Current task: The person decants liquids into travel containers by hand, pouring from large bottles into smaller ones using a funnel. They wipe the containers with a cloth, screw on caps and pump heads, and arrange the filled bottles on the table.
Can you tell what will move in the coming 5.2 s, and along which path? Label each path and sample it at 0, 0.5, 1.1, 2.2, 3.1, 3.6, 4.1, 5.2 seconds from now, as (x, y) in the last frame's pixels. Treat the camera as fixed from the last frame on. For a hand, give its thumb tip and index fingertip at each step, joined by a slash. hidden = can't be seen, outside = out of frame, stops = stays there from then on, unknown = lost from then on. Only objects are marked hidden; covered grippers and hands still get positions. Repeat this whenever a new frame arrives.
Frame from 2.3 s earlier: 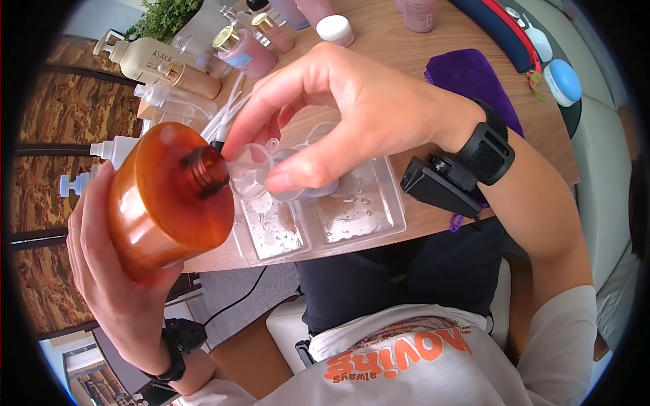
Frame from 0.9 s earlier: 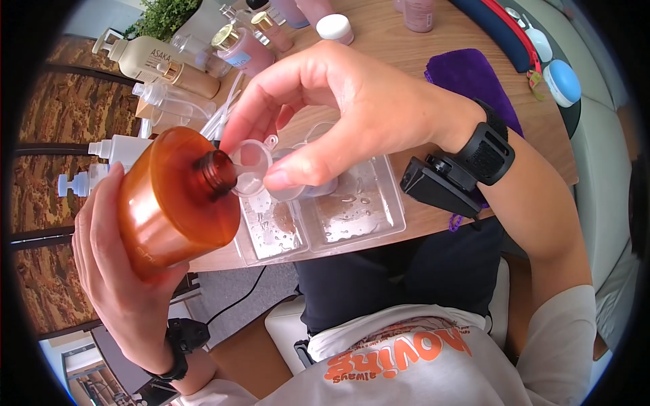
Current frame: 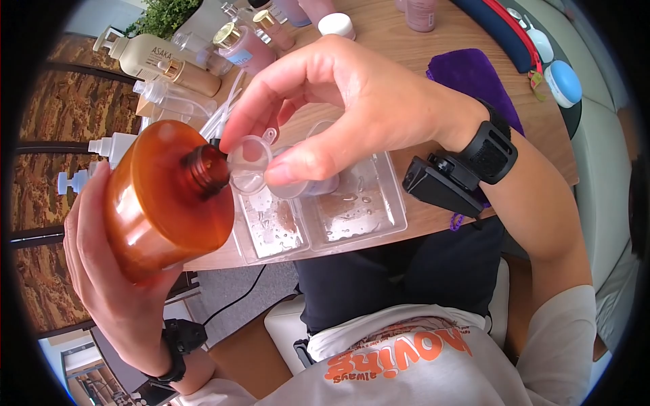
large amber bottle: (167, 199) (161, 198) (164, 197) (161, 196) (170, 198) (170, 197) (185, 199) (180, 196)
small clear funnel: (250, 165) (250, 162) (249, 164) (249, 165) (249, 167) (249, 168) (256, 169) (266, 168)
left hand: (144, 247)/(100, 170) (141, 247)/(92, 170) (144, 241)/(95, 166) (141, 235)/(94, 166) (143, 239)/(103, 165) (142, 241)/(104, 163) (170, 235)/(123, 163) (151, 239)/(113, 164)
right hand: (271, 182)/(238, 148) (271, 176)/(236, 145) (270, 179)/(236, 145) (272, 179)/(236, 145) (267, 182)/(236, 146) (270, 181)/(236, 146) (277, 181)/(244, 149) (280, 191)/(253, 148)

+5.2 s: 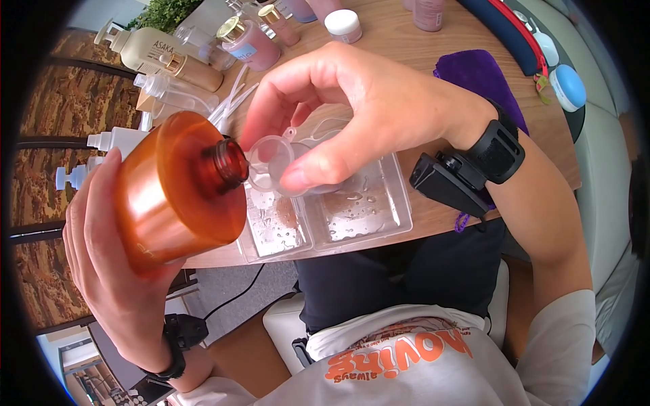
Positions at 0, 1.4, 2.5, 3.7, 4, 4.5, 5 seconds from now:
large amber bottle: (180, 193) (181, 195) (159, 195) (157, 198) (157, 197) (162, 195) (167, 193)
left hand: (149, 237)/(111, 158) (154, 236)/(116, 156) (137, 232)/(89, 151) (133, 233)/(88, 154) (134, 232)/(87, 155) (136, 232)/(94, 151) (142, 228)/(99, 149)
right hand: (286, 190)/(258, 144) (285, 171)/(251, 141) unknown

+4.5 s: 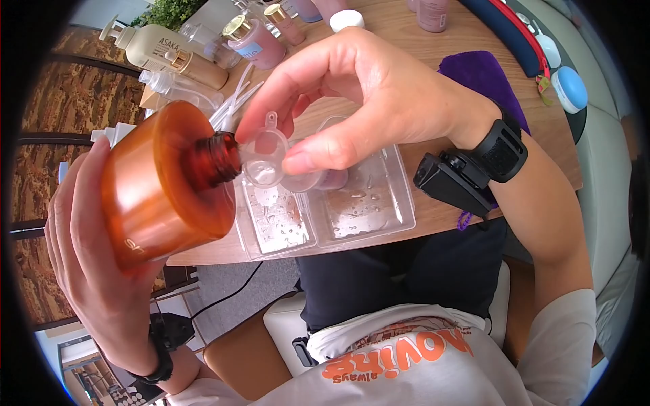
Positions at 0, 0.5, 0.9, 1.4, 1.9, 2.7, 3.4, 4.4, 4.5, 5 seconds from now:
large amber bottle: (167, 186) (173, 184) (173, 184) (186, 181) (140, 221) (161, 202) stops
small clear funnel: (265, 158) (266, 159) (266, 159) (267, 158) (285, 156) (297, 156) (289, 158) (260, 199) (297, 200) (344, 208)
frosted pink travel bottle: (318, 179) (318, 179) (318, 179) (318, 179) (318, 179) (318, 179) (298, 170) (314, 165) (315, 164) (310, 167)
left hand: (138, 227)/(98, 143) (144, 223)/(104, 141) (143, 226)/(105, 143) (190, 224)/(129, 159) (147, 224)/(123, 212) (151, 242)/(126, 244) (288, 202)/(229, 157) (276, 200)/(234, 181) (302, 208)/(279, 192) (236, 220)/(218, 208)
right hand: (287, 168)/(252, 137) (288, 167)/(251, 138) (290, 169)/(252, 137) (287, 165)/(254, 139) (302, 169)/(257, 138) (304, 175)/(260, 128) (324, 193)/(264, 145) (338, 193)/(261, 131) (341, 191)/(258, 126) (340, 193)/(255, 131)

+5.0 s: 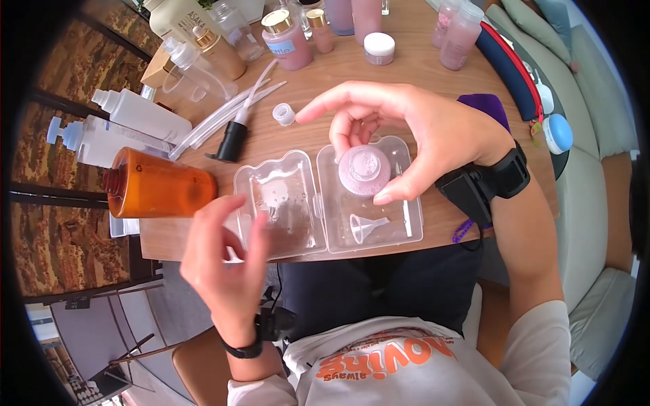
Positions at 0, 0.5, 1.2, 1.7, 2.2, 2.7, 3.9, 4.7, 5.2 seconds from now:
frosted pink travel bottle: (365, 171) (366, 173) (371, 173) (369, 168) (367, 166) (361, 157) (355, 163) (352, 169) (351, 170)
small translucent cap: (283, 114) (283, 114) (283, 114) (283, 114) (283, 114) (283, 114) (279, 116) (339, 162) (333, 164)
left hand: (254, 214)/(238, 199) (228, 201)/(215, 185) (233, 206)/(216, 187) (234, 205)/(219, 185) (234, 204)/(217, 184) (234, 204)/(218, 184) (280, 121)/(284, 97) (345, 169)/(346, 132) (341, 175)/(343, 130)
right hand: (380, 199)/(306, 127) (384, 205)/(304, 131) (379, 207)/(313, 150) (386, 195)/(311, 141) (378, 196)/(337, 150) (373, 185)/(330, 144) (374, 192)/(313, 120) (375, 196)/(334, 144) (372, 201)/(337, 152)

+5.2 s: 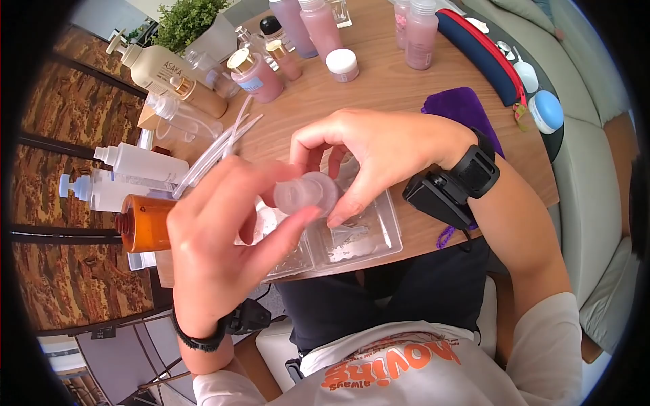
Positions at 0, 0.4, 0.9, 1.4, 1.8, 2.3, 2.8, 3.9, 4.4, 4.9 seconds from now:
frosted pink travel bottle: (321, 195) (323, 200) (321, 197) (320, 195) (325, 196) (311, 190) (306, 171) (317, 101) (333, 179) (306, 110)
small translucent cap: (295, 197) (310, 198) (306, 195) (303, 196) (317, 196) (297, 189) hidden hidden hidden hidden
left hand: (297, 208)/(286, 172) (307, 217)/(314, 167) (312, 212)/(291, 175) (307, 209)/(285, 176) (322, 213)/(306, 178) (317, 191)/(280, 185) (277, 128)/(238, 179) (298, 20)/(254, 80) (296, 93)/(262, 124) (287, 35)/(253, 89)
right hand: (336, 224)/(302, 182) (338, 227)/(305, 184) (336, 227)/(304, 185) (335, 227)/(303, 183) (333, 232)/(307, 183) (325, 229)/(304, 177) (305, 205)/(300, 167) (292, 136)/(294, 87) (307, 224)/(303, 211) (291, 137)/(303, 94)

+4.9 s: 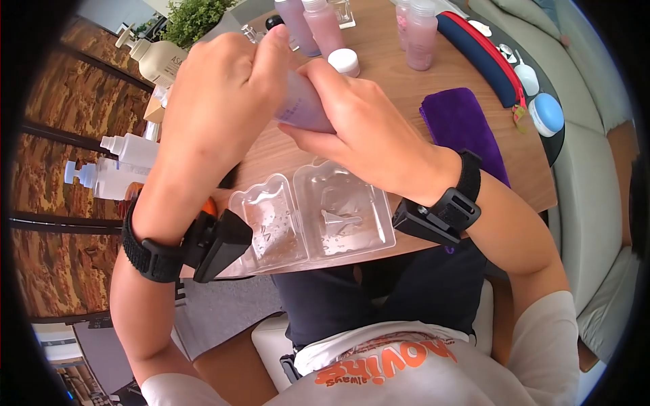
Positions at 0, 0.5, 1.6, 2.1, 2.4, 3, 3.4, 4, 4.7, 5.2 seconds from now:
frosted pink travel bottle: (304, 105) (337, 220) (550, 177) (527, 163) (523, 166) (557, 223) (491, 236) (481, 245) (463, 263) (472, 246)
small translucent cap: hidden hidden (572, 138) (540, 135) (534, 145) (587, 223) (514, 207) (502, 214) (488, 234) (500, 228)
purple cloth: (460, 128) (460, 128) (460, 128) (460, 128) (460, 128) (460, 128) (460, 128) (499, 168) (512, 131) (489, 175)
left hand: (287, 34)/(255, 84) (280, 127)/(235, 165) (481, 184)/(470, 150) (508, 204)/(484, 141) (498, 251)/(489, 202) (526, 269)/(533, 201) (518, 291)/(487, 205) (490, 261)/(471, 237) (486, 283)/(467, 242) (475, 261)/(458, 220)
right hand: (289, 130)/(302, 89) (313, 255)/(322, 254) (551, 186)/(531, 135) (515, 176)/(509, 135) (504, 185)/(509, 143) (529, 235)/(552, 179) (495, 248)/(521, 154) (533, 194)/(538, 183) (566, 172)/(564, 127) (533, 222)/(548, 186)

